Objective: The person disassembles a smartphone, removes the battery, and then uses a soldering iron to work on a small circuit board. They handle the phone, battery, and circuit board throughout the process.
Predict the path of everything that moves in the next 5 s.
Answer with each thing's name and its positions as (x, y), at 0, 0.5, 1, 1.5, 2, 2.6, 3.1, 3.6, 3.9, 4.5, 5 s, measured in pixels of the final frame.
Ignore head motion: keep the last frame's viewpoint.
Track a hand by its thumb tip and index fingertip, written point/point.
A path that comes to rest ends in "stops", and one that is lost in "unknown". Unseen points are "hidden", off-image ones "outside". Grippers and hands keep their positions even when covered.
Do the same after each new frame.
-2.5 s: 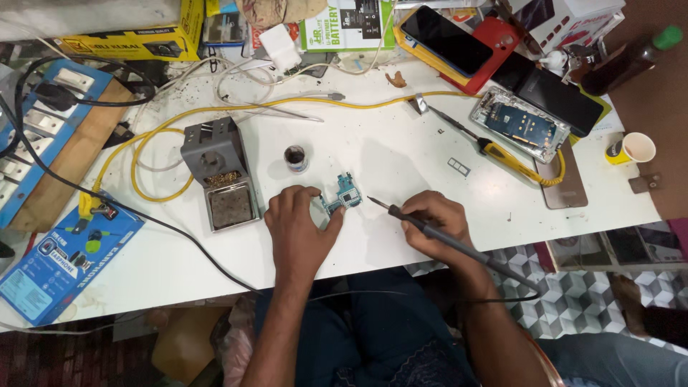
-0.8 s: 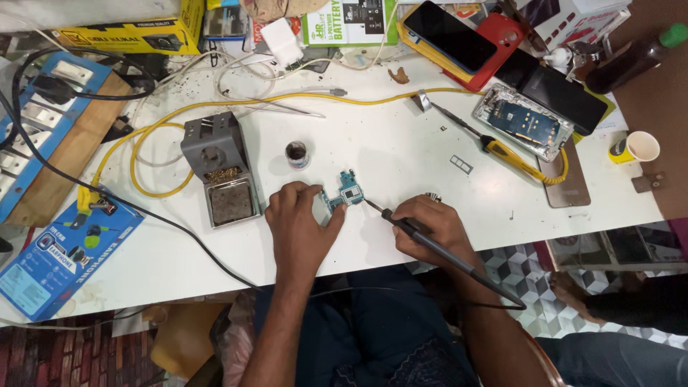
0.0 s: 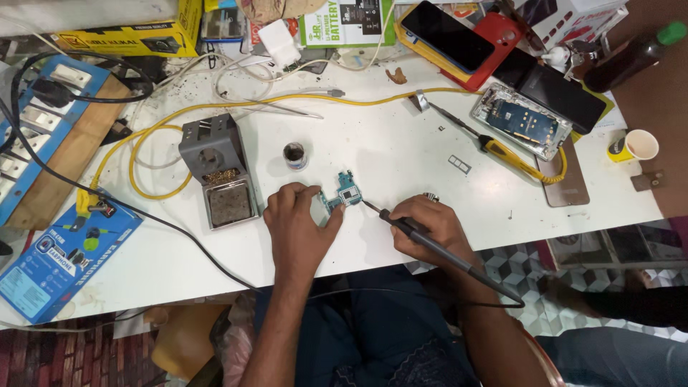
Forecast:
dark gray soldering iron: (437, 248) (438, 250) (438, 251) (438, 252) (459, 221) (456, 236) (457, 238) (458, 237) (457, 237) (457, 236) (458, 225)
small teal circuit board: (346, 192) (346, 192) (347, 192) (347, 193) (346, 206) (343, 208) (344, 208) (345, 208) (344, 209) (347, 214) (347, 225)
left hand: (341, 211)/(318, 191) (341, 210)/(318, 190) (342, 210)/(318, 190) (341, 210)/(317, 190) (320, 199)/(314, 203) (339, 219)/(335, 194) (343, 220)/(332, 196) (343, 221)/(335, 194) (342, 221)/(333, 190) (342, 221)/(335, 191) (359, 244)/(322, 223)
right hand: (395, 232)/(394, 218) (396, 231)/(395, 217) (397, 231)/(396, 217) (396, 233)/(395, 218) (425, 208)/(421, 201) (418, 233)/(417, 225) (415, 231)/(414, 221) (415, 229)/(416, 217) (415, 229)/(416, 218) (416, 228)/(415, 217) (414, 217)/(412, 207)

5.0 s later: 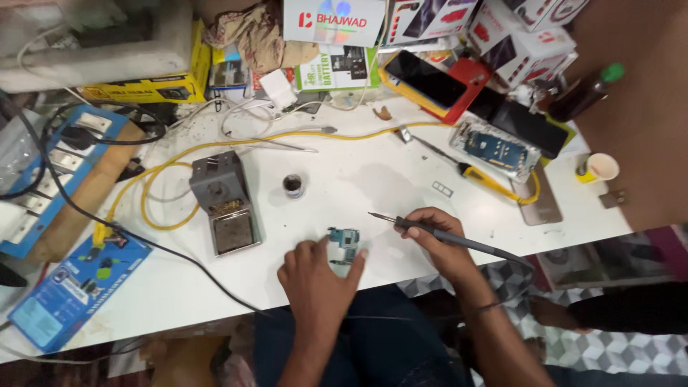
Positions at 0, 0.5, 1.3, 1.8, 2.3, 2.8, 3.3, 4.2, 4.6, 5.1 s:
dark gray soldering iron: (448, 236) (446, 223) (449, 249) (446, 252) (444, 249) (447, 251) stops
small teal circuit board: (347, 242) (344, 238) (349, 228) stops
left hand: (359, 258)/(324, 241) (332, 246)/(336, 217) (356, 244)/(326, 217) stops

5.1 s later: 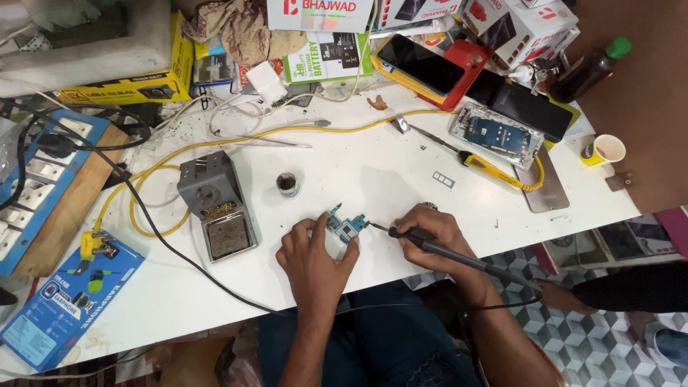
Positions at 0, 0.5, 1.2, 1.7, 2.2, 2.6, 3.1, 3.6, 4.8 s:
left hand: (354, 243)/(324, 217) (354, 242)/(324, 216) (338, 243)/(345, 222) stops
right hand: (402, 240)/(403, 231) (402, 241)/(403, 232) (405, 241)/(405, 232) (392, 257)/(390, 245) stops

